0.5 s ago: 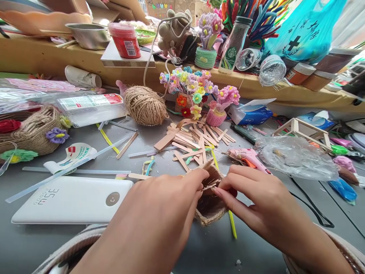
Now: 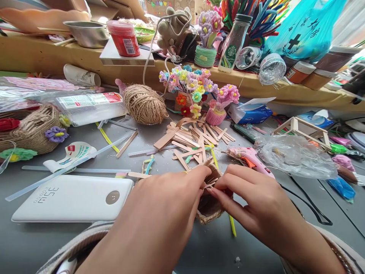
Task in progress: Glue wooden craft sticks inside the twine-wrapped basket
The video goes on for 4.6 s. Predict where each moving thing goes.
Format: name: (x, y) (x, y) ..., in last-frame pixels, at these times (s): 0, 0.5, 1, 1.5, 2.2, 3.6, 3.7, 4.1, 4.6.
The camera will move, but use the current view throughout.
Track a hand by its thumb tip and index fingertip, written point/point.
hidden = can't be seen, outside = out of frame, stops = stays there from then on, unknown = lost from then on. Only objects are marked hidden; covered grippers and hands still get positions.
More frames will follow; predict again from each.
twine-wrapped basket: (210, 196) (209, 198) (211, 199) (214, 200) (218, 203) (219, 194) stops
left hand: (193, 189)/(209, 179) (193, 191)/(207, 182) (195, 195)/(209, 180) (199, 195)/(210, 180) (200, 189)/(214, 177) (199, 188)/(213, 173) stops
right hand: (217, 189)/(219, 198) (216, 188)/(216, 199) (214, 187)/(214, 196) (215, 189)/(211, 195) (215, 186)/(211, 194) (203, 149)/(204, 143) (202, 149)/(203, 143) (201, 145)/(202, 139) (201, 141)/(203, 136)

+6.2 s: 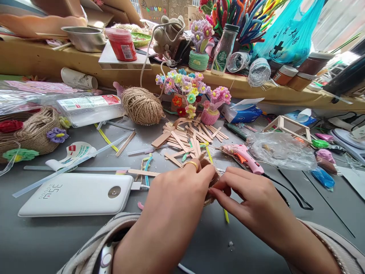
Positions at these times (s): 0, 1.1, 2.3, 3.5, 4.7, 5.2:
twine-wrapped basket: (210, 185) (211, 175) (196, 185) (203, 196) stops
wooden craft stick: (216, 185) hidden (202, 196) hidden hidden hidden
left hand: (193, 180)/(203, 188) (213, 176)/(206, 193) (135, 122)/(135, 124) (195, 161)/(199, 166) (196, 164)/(198, 167) (198, 170)/(196, 170)
right hand: (214, 188)/(215, 198) (218, 186)/(219, 197) (213, 190)/(219, 201) (220, 190)/(225, 201) (216, 188)/(225, 203) (213, 188)/(223, 204)

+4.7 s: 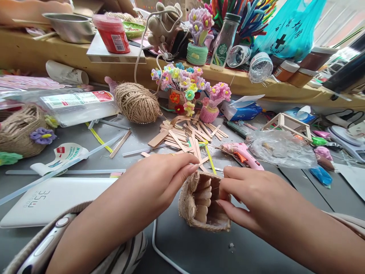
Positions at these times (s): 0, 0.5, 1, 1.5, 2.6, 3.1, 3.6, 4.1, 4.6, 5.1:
wooden craft stick: hidden hidden hidden hidden hidden hidden hidden (215, 194) (241, 168) (226, 161)
left hand: (196, 167)/(198, 170) (198, 174)/(196, 173) (196, 173)/(195, 173) (197, 174)/(193, 175) (196, 174)/(195, 172) (196, 174)/(194, 173) (195, 174)/(193, 172) (197, 171)/(196, 168) (223, 186)/(221, 155) (208, 170)/(210, 161)
right hand: (217, 192)/(228, 209) (215, 192)/(225, 209) (214, 196)/(227, 212) (220, 198)/(229, 209) (217, 196)/(222, 204) (221, 195)/(226, 203) (220, 197)/(225, 203) (223, 187)/(230, 195) (293, 167)/(296, 180) (250, 157)/(249, 165)

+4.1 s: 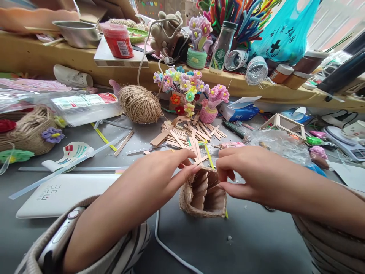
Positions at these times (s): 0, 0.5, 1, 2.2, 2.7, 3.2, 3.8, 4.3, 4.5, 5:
wooden craft stick: (213, 186) (236, 161) (222, 155) (168, 109) (169, 109) (171, 113) (186, 106) (195, 118) (200, 126) (211, 130)
pink hot glue gun: (233, 145) (233, 145) hidden (232, 148) (231, 146) (244, 127) (285, 115) (289, 124) (291, 133) (292, 137)
left hand: (196, 165)/(195, 164) (219, 174)/(218, 149) (206, 162)/(208, 154) (179, 115)/(173, 129) (176, 115)/(173, 125) (179, 116)/(172, 131) (205, 134)/(190, 134) (208, 130)/(194, 155) (205, 136)/(195, 166) (212, 147)/(199, 178)
right hand: (220, 181)/(227, 188) (279, 158)/(284, 171) (244, 152)/(244, 160) (234, 152)/(236, 150) (234, 150)/(238, 148) (244, 132)/(253, 129) (272, 125)/(288, 136) (272, 138)/(299, 153) (276, 148)/(310, 168) (278, 154)/(305, 175)

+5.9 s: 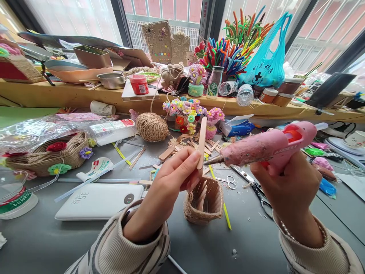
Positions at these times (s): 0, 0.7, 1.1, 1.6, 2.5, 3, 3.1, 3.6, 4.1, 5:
wooden craft stick: (201, 143) (201, 142) (200, 142) (199, 142) (205, 146) (208, 148) (208, 148) (210, 151) (214, 153) (214, 154)
pink hot glue gun: (273, 146) (275, 147) (276, 147) (279, 144) (286, 142) (290, 142) (291, 142) (296, 141) (302, 139) (302, 139)
left hand: (202, 152)/(194, 175) (201, 151)/(193, 173) (202, 151)/(193, 173) (200, 150)/(192, 173) (203, 155)/(195, 179) (205, 158)/(199, 182) (205, 159)/(199, 184) (207, 160)/(200, 187) (212, 165)/(205, 190) (213, 164)/(206, 192)
right hand: (258, 158)/(278, 176) (256, 158)/(281, 177) (258, 159)/(280, 177) (260, 157)/(283, 176) (263, 155)/(286, 176) (265, 154)/(287, 171) (266, 154)/(288, 172) (268, 153)/(292, 171) (271, 151)/(297, 171) (272, 151)/(294, 168)

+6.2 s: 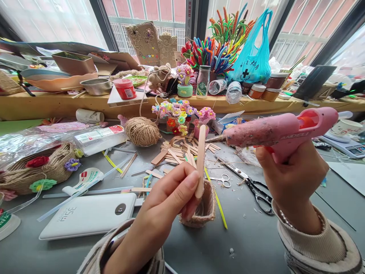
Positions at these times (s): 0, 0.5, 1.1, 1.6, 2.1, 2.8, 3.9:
wooden craft stick: (201, 161) (202, 162) (202, 163) (205, 165) (206, 166) (207, 167) (193, 158)
pink hot glue gun: (284, 132) (284, 131) (286, 129) (287, 129) (287, 128) (289, 127) (240, 134)
left hand: (198, 172)/(195, 203) (199, 174)/(196, 204) (198, 174)/(196, 205) (203, 175)/(200, 207) (207, 177)/(200, 211) (209, 179)/(201, 212) (190, 173)/(184, 203)
right hand: (257, 145)/(282, 162) (260, 145)/(283, 161) (260, 142)/(284, 159) (261, 143)/(281, 156) (262, 142)/(283, 155) (263, 142)/(286, 152) (233, 143)/(244, 144)

